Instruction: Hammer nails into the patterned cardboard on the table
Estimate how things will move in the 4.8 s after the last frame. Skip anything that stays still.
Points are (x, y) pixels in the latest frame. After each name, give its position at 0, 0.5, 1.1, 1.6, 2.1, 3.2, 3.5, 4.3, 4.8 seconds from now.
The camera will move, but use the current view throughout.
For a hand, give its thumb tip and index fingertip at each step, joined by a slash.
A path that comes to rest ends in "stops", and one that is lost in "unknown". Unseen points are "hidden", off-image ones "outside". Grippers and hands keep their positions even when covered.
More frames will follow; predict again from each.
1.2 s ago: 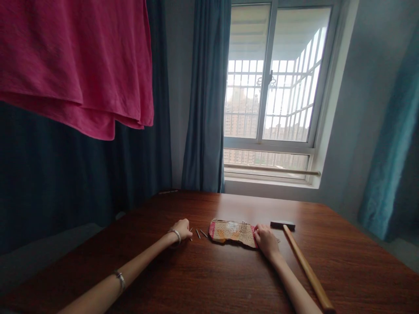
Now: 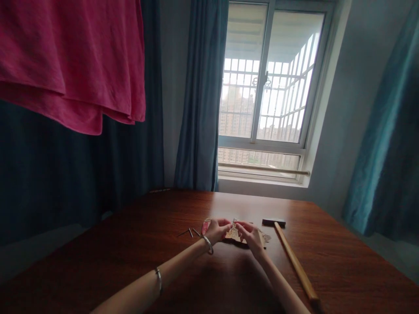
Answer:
wooden-handled hammer: (287, 249) (287, 249) (287, 249) (287, 249) (287, 249) (287, 249) (287, 249) (279, 238) (267, 230)
thin metal nail: (234, 223) (243, 220) (242, 223) stops
left hand: (233, 224)/(231, 228) (231, 217)/(232, 218) (233, 207)/(237, 210) (235, 211)/(237, 211) (234, 212)/(237, 210) (241, 223)/(241, 222) stops
right hand: (238, 225)/(234, 225) (244, 221)/(242, 222) (245, 220)/(243, 221) (243, 219)/(242, 221) (242, 221)/(240, 222) (242, 226)/(239, 227) (254, 223)/(252, 222) (271, 228)/(271, 234) (263, 224)/(259, 225)

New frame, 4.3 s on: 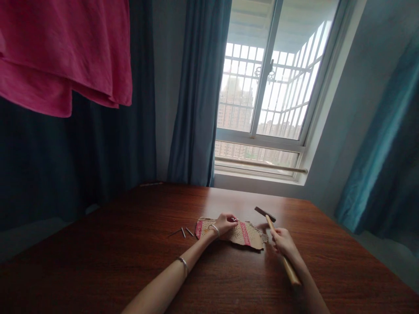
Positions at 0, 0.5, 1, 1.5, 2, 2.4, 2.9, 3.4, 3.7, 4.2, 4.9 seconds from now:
wooden-handled hammer: (278, 241) (267, 233) (263, 239) stops
right hand: (270, 229)/(270, 236) (264, 228)/(259, 228) (263, 234)/(260, 241) (258, 235)/(256, 243) (258, 234)/(256, 242) (259, 235)/(254, 239) (259, 234)/(256, 239) (259, 233)/(253, 235) (260, 233)/(254, 233) (259, 233)/(254, 235) (259, 233)/(256, 238)

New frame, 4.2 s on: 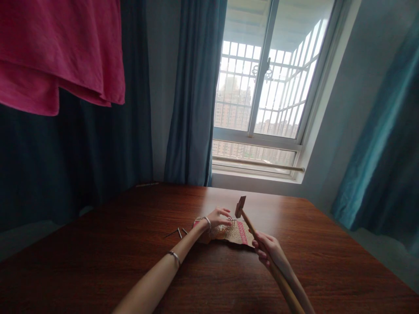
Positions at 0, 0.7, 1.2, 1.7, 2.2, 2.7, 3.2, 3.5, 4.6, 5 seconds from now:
left hand: (231, 225)/(231, 220) (234, 227)/(234, 225) stops

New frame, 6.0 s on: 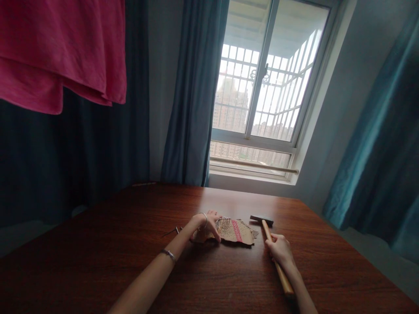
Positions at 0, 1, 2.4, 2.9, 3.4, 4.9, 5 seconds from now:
thin metal nail: (168, 232) (168, 232) (169, 232) (168, 227) (223, 232) (233, 220) (233, 220)
left hand: (216, 242)/(223, 219) (218, 243)/(225, 218) (165, 234)/(166, 235) (166, 229)/(166, 231) (222, 235)/(221, 237) (229, 209)/(230, 208) (230, 210)/(230, 208)

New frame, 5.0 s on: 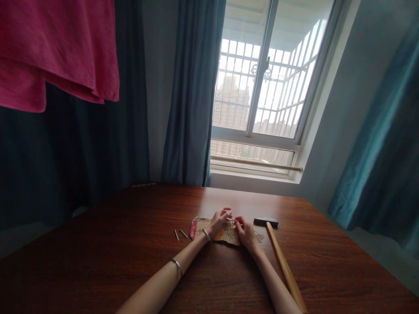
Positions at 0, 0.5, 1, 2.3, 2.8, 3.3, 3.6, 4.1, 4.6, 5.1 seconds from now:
wooden-handled hammer: (278, 249) (278, 249) (278, 249) (278, 249) (280, 249) (271, 239) (258, 239) stops
left hand: (231, 212)/(232, 209) (230, 220)/(234, 211) (234, 223)/(236, 219) (234, 224)/(236, 223) stops
right hand: (236, 220)/(234, 221) (236, 222)/(233, 223) (236, 224)/(234, 226) (285, 260)/(288, 253) (291, 275)/(291, 281) (286, 267)/(281, 256) (278, 267)/(268, 255) stops

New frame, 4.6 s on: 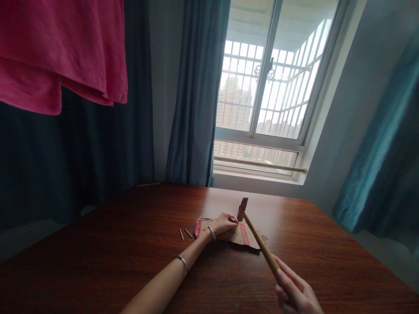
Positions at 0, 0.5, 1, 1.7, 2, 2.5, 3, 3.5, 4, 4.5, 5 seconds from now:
wooden-handled hammer: (261, 242) (261, 239) (260, 241) (261, 240) (261, 241) (262, 239) (274, 238) (287, 244) (286, 246) stops
left hand: (238, 225)/(239, 225) (237, 226)/(239, 225) (236, 226)/(239, 225) (238, 225)/(238, 225) (238, 226)/(238, 226) (239, 226)/(238, 225) (237, 219)/(239, 215) (229, 205)/(233, 210) (229, 206)/(233, 210) (229, 206)/(233, 210) (228, 201)/(232, 202)
right hand: (281, 268)/(271, 256) (282, 270)/(270, 256) (281, 267)/(271, 256) (282, 267)/(272, 255) (282, 266)/(272, 255) (284, 267)/(273, 256) (287, 267)/(286, 256) (301, 271)/(303, 265) (300, 273)/(303, 268) (304, 275)/(304, 271) (305, 280)/(306, 276)

